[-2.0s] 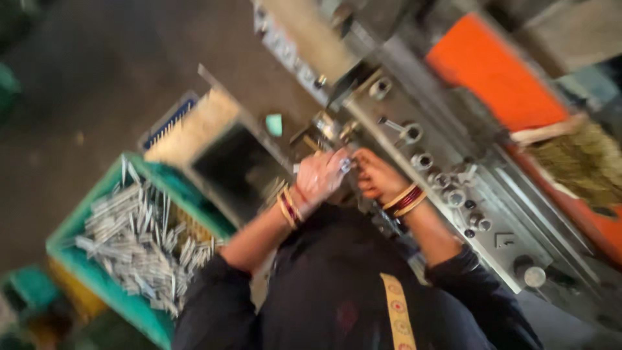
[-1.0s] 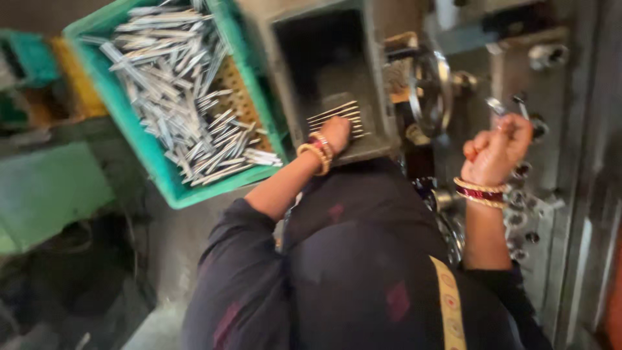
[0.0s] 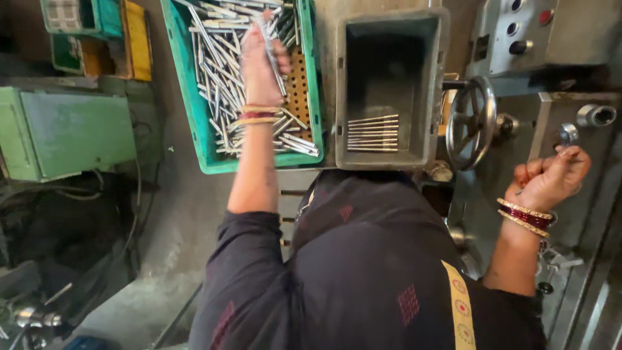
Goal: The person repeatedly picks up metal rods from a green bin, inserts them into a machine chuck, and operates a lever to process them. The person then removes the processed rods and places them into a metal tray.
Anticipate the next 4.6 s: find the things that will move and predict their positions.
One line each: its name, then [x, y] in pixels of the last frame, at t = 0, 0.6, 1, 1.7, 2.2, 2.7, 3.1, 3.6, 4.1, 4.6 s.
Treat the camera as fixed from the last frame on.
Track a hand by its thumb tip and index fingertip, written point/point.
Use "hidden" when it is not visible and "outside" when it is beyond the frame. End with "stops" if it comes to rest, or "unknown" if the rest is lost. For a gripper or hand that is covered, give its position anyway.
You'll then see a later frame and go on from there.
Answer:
steel rod: [272, 58] [435, 76] [465, 126] [501, 180] [563, 211] [523, 257] [526, 198] [527, 201] [545, 212] [546, 217]
small metal clamp collar: [569, 133] [518, 142] [544, 162] [543, 166] [548, 204] [498, 237] [526, 198] [527, 201] [545, 212] [546, 217]
small hex key: [524, 173] [501, 181] [517, 197] [523, 190] [521, 229] [520, 266] [518, 294] [514, 306] [519, 318] [521, 317]
short control lever with black knob: [546, 161] [546, 161] [546, 161] [546, 161] [546, 161] [546, 161] [546, 161] [528, 177] [533, 182] [537, 183]
left hand: [265, 38]/[271, 26] [437, 61]/[438, 40] [496, 86]/[501, 83] [543, 173]/[553, 165] [571, 227]/[594, 211] [531, 269]/[541, 263] [543, 214]/[529, 197] [550, 216]/[522, 202] [573, 229]/[545, 213] [575, 235]/[546, 217]
right hand: [579, 153]/[563, 157] [524, 162]/[511, 164] [549, 181]/[530, 180] [540, 185]/[528, 184] [530, 206]/[530, 199] [491, 225]/[466, 244] [521, 288]/[508, 282] [516, 301]/[504, 294] [520, 313]/[513, 305] [527, 313]/[516, 304]

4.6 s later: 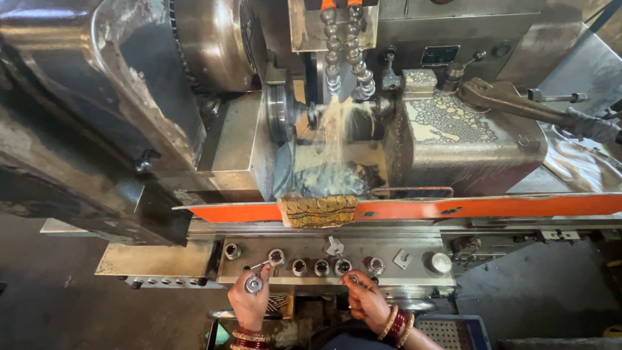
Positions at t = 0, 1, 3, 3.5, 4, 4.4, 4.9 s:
steel rod: [254, 285] [302, 171] hidden [335, 122] [335, 107] [338, 112] [338, 112]
steel rod: hidden [334, 105] [338, 107] [337, 133] [336, 120] [340, 126] [336, 126]
small metal clamp collar: [254, 285] [302, 169] [316, 99] [312, 117] [310, 109] [316, 113] [316, 111]
long metal tailstock lever: [535, 109] [535, 109] [516, 112] [519, 109] [523, 105] [528, 114] [533, 110]
left hand: [267, 266]/[256, 283] [327, 159]/[319, 175] [324, 93]/[330, 101] [319, 108]/[322, 116] [316, 103]/[322, 105] stops
right hand: [349, 277]/[344, 284] [433, 193]/[433, 191] [574, 150]/[576, 140] unknown

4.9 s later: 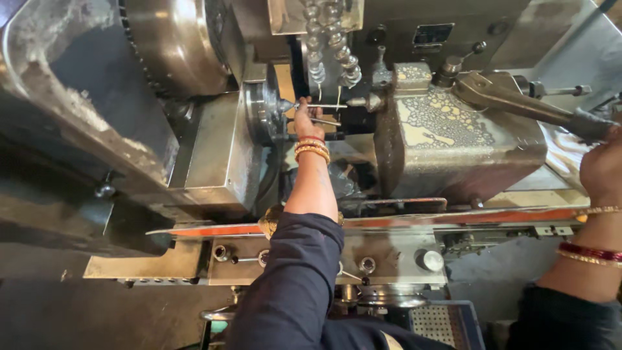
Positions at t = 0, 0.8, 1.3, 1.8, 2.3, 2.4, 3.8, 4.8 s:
steel rod: [321, 121] [315, 119] [253, 199] outside outside outside [180, 344] outside
small metal clamp collar: [299, 105] [293, 101] [286, 111] hidden hidden hidden hidden hidden
small metal clamp collar: hidden hidden hidden [137, 348] outside outside [184, 333] [225, 265]
long metal tailstock lever: [530, 107] [530, 100] [486, 109] stops
short control lever with black knob: [247, 260] [247, 260] [247, 260] [247, 260] [237, 251] [239, 255] [227, 261] [227, 261]
left hand: [298, 97]/[304, 98] [302, 95]/[305, 103] [345, 131]/[329, 131] [161, 339]/outside outside outside [191, 335]/[180, 336] outside
right hand: [607, 145]/[599, 139] [603, 131]/[609, 133] [539, 174]/[554, 156] [285, 296]/[274, 291] [228, 263]/[224, 257] [245, 271]/[242, 270] [201, 308]/[205, 309] [231, 264]/[237, 264]

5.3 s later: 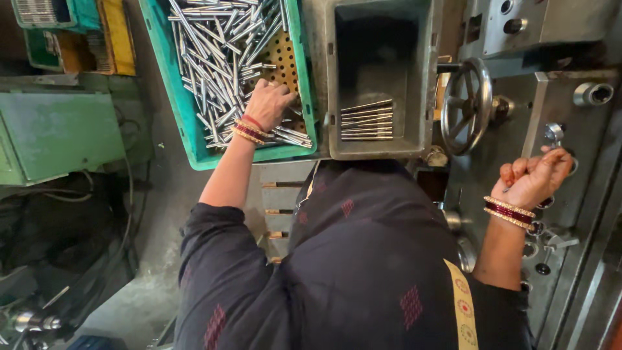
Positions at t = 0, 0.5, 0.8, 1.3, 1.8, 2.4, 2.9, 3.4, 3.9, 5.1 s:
steel rod: hidden [332, 42] [435, 108] [508, 155] [536, 181] [606, 229] [566, 230] [514, 146] [497, 149] [548, 233]
small metal clamp collar: [554, 133] [565, 144] [542, 151] [569, 156] [586, 177] [577, 213] [566, 230] [514, 146] [497, 149] [548, 233]
small hex key: [533, 167] [536, 176] [537, 182] [540, 192] hidden hidden hidden [537, 264] [544, 256] [567, 321]
left hand: [282, 107]/[292, 98] [324, 56]/[334, 48] [431, 100]/[435, 76] [546, 149]/[557, 140] [578, 174]/[590, 167] [614, 244]/[621, 230] [578, 242]/[582, 227] [532, 158]/[517, 146] [514, 162]/[510, 149] [569, 247]/[552, 229]
right hand: [563, 153]/[550, 155] [575, 164]/[561, 162] [553, 168]/[545, 168] [570, 179]/[552, 176] [582, 196]/[571, 195] [567, 216]/[531, 230] [543, 242]/[524, 239] [534, 257]/[525, 253] [542, 250]/[533, 245] [565, 311]/[554, 305]

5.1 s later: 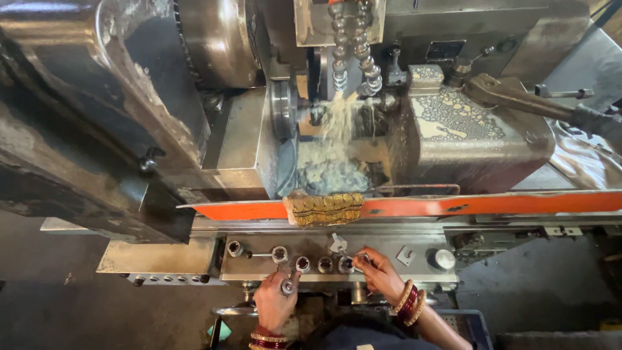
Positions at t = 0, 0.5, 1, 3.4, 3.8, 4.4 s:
steel rod: hidden [337, 102] [337, 102] [344, 122] [345, 115] [347, 121]
steel rod: [288, 287] [273, 301] [292, 251] [342, 110] [346, 102] [346, 108]
small metal clamp collar: [288, 287] [273, 301] [292, 251] [319, 107] [322, 103] [322, 109]
small hex key: [365, 259] [351, 278] hidden hidden hidden hidden
left hand: [298, 273]/[285, 283] [285, 287]/[272, 296] [322, 224]/[299, 236] [326, 99]/[331, 105] stops
right hand: [357, 262]/[356, 266] [338, 279]/[338, 281] [461, 196]/[462, 186] unknown

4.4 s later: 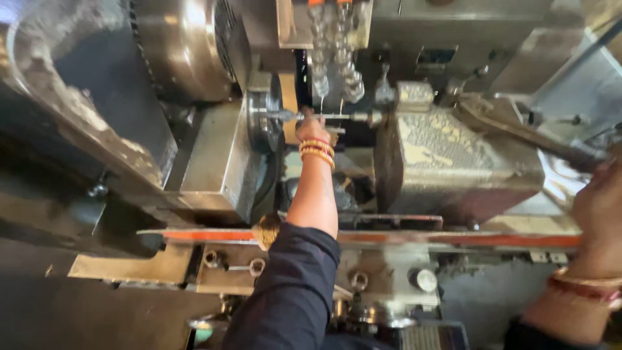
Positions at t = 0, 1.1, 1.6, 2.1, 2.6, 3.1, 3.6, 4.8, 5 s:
steel rod: [328, 129] [143, 341] outside [173, 341] [189, 332] [210, 340] [186, 348] outside outside
small metal clamp collar: hidden [145, 334] outside [200, 314] [207, 309] [228, 315] [208, 285] [235, 257] [237, 256]
short control lever with black knob: [238, 267] [238, 267] [224, 264] [198, 284] stops
left hand: [303, 107]/[312, 110] [165, 329]/[149, 342] outside/[148, 349] [199, 322]/[185, 319] [208, 313]/[197, 311] [232, 316]/[220, 307] [209, 320]/[208, 316] outside outside
right hand: [596, 173]/[604, 176] [277, 293]/[265, 282] [231, 268]/[223, 258] [233, 287]/[234, 293] [229, 289]/[224, 293] [241, 291]/[241, 297] [225, 270]/[229, 272] [249, 249]/[254, 255] [251, 250]/[255, 257]

